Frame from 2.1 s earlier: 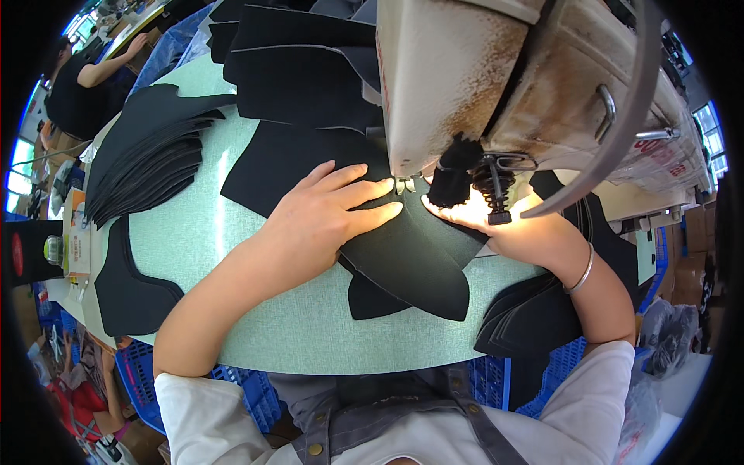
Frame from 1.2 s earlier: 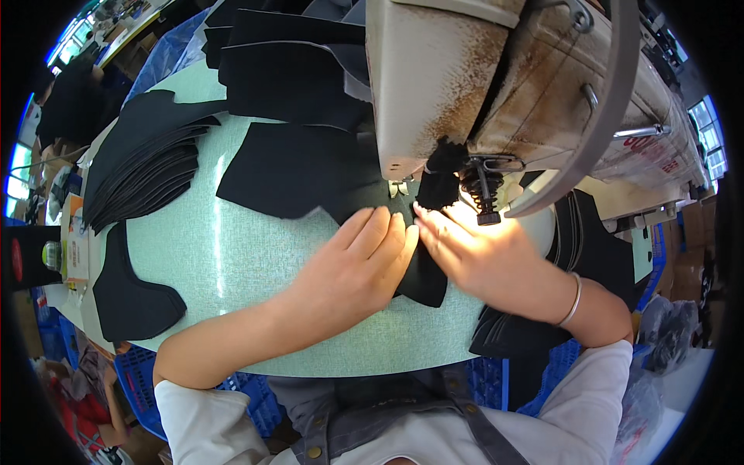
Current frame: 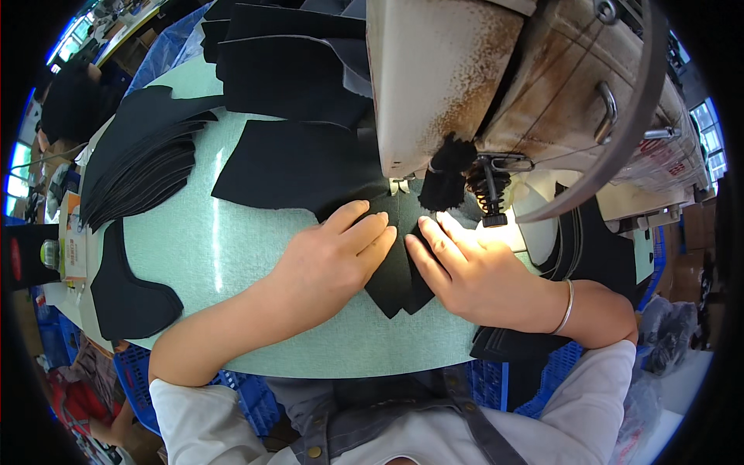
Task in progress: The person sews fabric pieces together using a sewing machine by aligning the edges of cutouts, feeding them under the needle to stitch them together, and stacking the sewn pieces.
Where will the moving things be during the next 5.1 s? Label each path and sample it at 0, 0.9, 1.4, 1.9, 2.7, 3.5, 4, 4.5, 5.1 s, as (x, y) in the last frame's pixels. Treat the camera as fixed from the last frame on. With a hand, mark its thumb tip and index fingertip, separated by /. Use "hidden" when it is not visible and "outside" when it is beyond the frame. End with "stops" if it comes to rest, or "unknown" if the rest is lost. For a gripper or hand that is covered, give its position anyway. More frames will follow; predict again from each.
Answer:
joined pair of black fabric panels: (346, 174) (337, 163) (332, 151) (326, 146) (328, 139) (341, 56) (354, 18) (305, 45) (305, 45)
left hand: (357, 261)/(384, 232) (359, 256)/(384, 232) (363, 235)/(380, 216) (348, 216)/(371, 201) (359, 218)/(376, 183) (348, 113)/(341, 56) (380, 63)/(362, 41) (161, 312)/(129, 254) (157, 328)/(134, 294)
right hand: (446, 279)/(423, 242) (447, 266)/(427, 239) (456, 232)/(420, 205) (458, 212)/(416, 186) (446, 219)/(411, 186) (485, 144)/(486, 131) (508, 128)/(506, 111) (572, 330)/(582, 265) (572, 331)/(579, 288)

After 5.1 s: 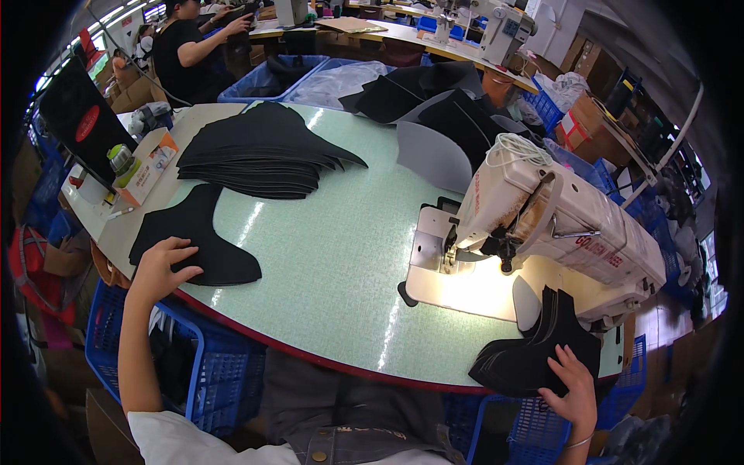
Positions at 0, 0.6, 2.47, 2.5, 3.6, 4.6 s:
black fabric cutout with pointed tip: (263, 133) (263, 133) (403, 336) (402, 334) (398, 332) (398, 325)
curved black fabric cutout: (546, 355) (553, 348) (455, 318) (452, 320) (453, 321) (456, 307)
left hand: (201, 286)/(194, 248) (199, 288)/(191, 251) (411, 329)/(425, 309) (409, 328)/(422, 307) (399, 339)/(434, 289) (405, 330)/(440, 277)
right hand: (542, 397)/(551, 361) (586, 367)/(589, 323) (462, 328)/(448, 301) (461, 329)/(447, 302) (458, 336)/(453, 306) (465, 324)/(455, 292)

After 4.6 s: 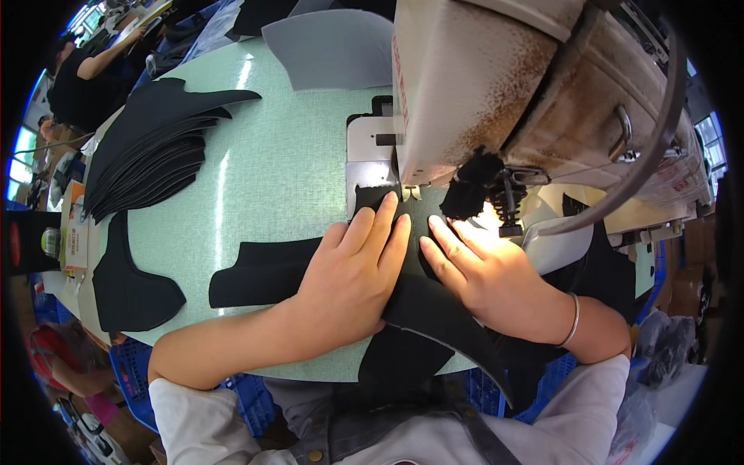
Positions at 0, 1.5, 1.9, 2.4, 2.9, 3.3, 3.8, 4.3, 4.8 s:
black fabric cutout with pointed tip: (378, 279) (356, 230) (347, 216) (338, 193) (345, 177) (345, 167) (342, 157) (339, 142) (344, 145)
curved black fabric cutout: (436, 267) (457, 242) (448, 235) (446, 218) (441, 215) (442, 211) (439, 209) (440, 218) (442, 216)
left hand: (379, 302)/(404, 221) (356, 288)/(409, 236) (337, 277)/(402, 236) (365, 268)/(409, 217) (350, 248)/(392, 222) (359, 252)/(397, 219) (360, 245)/(390, 220) (374, 223)/(384, 206) (367, 259)/(402, 229)
right hand: (459, 280)/(433, 238) (481, 279)/(462, 243) (468, 274)/(443, 233) (466, 253)/(462, 235) (453, 234)/(453, 222) (465, 253)/(430, 225) (456, 231)/(459, 220) (429, 298)/(408, 270) (457, 279)/(452, 264)

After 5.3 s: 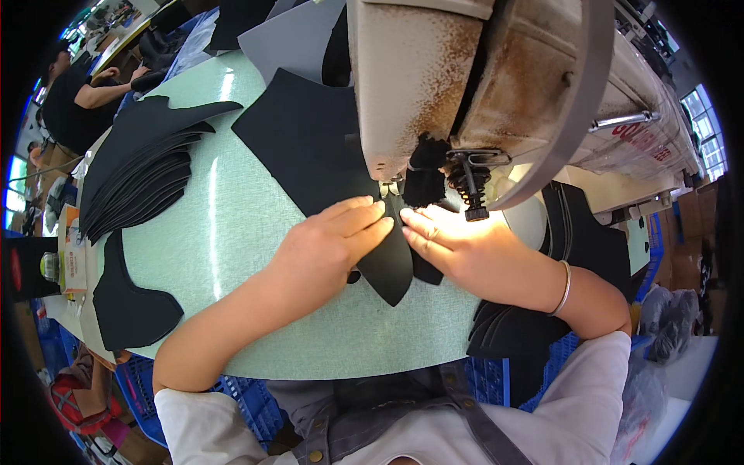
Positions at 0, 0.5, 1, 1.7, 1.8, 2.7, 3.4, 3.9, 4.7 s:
black fabric cutout with pointed tip: (320, 149) (326, 137) (322, 127) (317, 111) (316, 110) (312, 108) (297, 98) stops
curved black fabric cutout: (421, 209) (420, 204) (408, 190) (407, 188) (408, 186) hidden hidden hidden hidden
left hand: (350, 255)/(382, 223) (364, 265)/(393, 237) (363, 250)/(384, 222) (350, 222)/(362, 203) (348, 221)/(362, 203) (375, 233)/(373, 182) (391, 242)/(386, 209) (463, 192)/(442, 194) (407, 305)/(399, 300)
right hand: (444, 258)/(414, 234) (437, 258)/(415, 233) (431, 244)/(406, 221) (443, 223)/(422, 206) (441, 219)/(434, 208) (435, 215)/(414, 192) (452, 224)/(422, 203) (502, 304)/(486, 284) (398, 229)/(380, 228)

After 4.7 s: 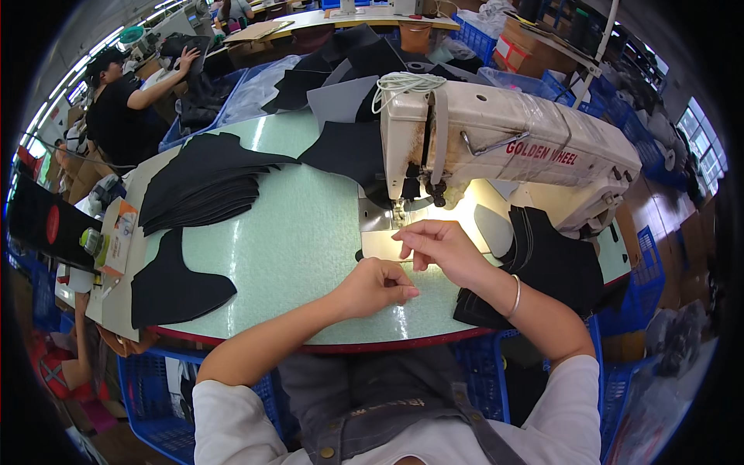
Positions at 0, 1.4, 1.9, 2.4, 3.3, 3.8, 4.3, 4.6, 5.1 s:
black thread snips: hidden hidden hidden hidden (596, 238) (427, 238) hidden hidden hidden
left hand: (411, 298)/(405, 296) (394, 197)/(383, 200) (403, 243)/(408, 236) (396, 230)/(395, 227) (393, 232)/(390, 228) (398, 240)/(396, 235) (390, 225)/(388, 222) (390, 219)/(388, 217) (386, 216)/(385, 214)
right hand: (405, 234)/(393, 238) (407, 197)/(420, 213) (425, 247)/(427, 251) (618, 226)/(629, 216) (594, 247)/(595, 249) (426, 250)/(441, 234) (620, 216)/(613, 225) (655, 174)/(652, 177) (639, 137)/(641, 135)

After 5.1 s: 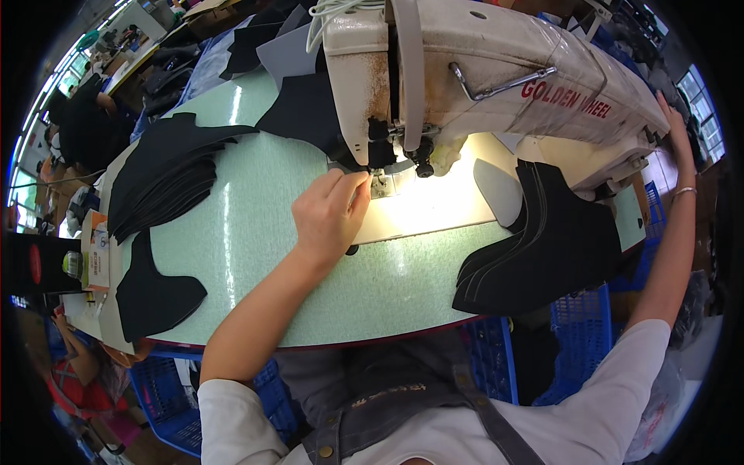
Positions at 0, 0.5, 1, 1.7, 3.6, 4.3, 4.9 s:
left hand: (363, 182)/(361, 181) (361, 182)/(362, 178) (365, 176)/(364, 173) (373, 171)/(368, 165) (367, 188)/(366, 187) (372, 183)/(367, 181) (373, 184)/(373, 178)
right hand: (656, 93)/(656, 90) (658, 90)/(653, 94) (684, 121)/(680, 120) (394, 167)/(393, 192) (415, 154)/(406, 170) (401, 163)/(399, 169) (389, 170)/(389, 198)

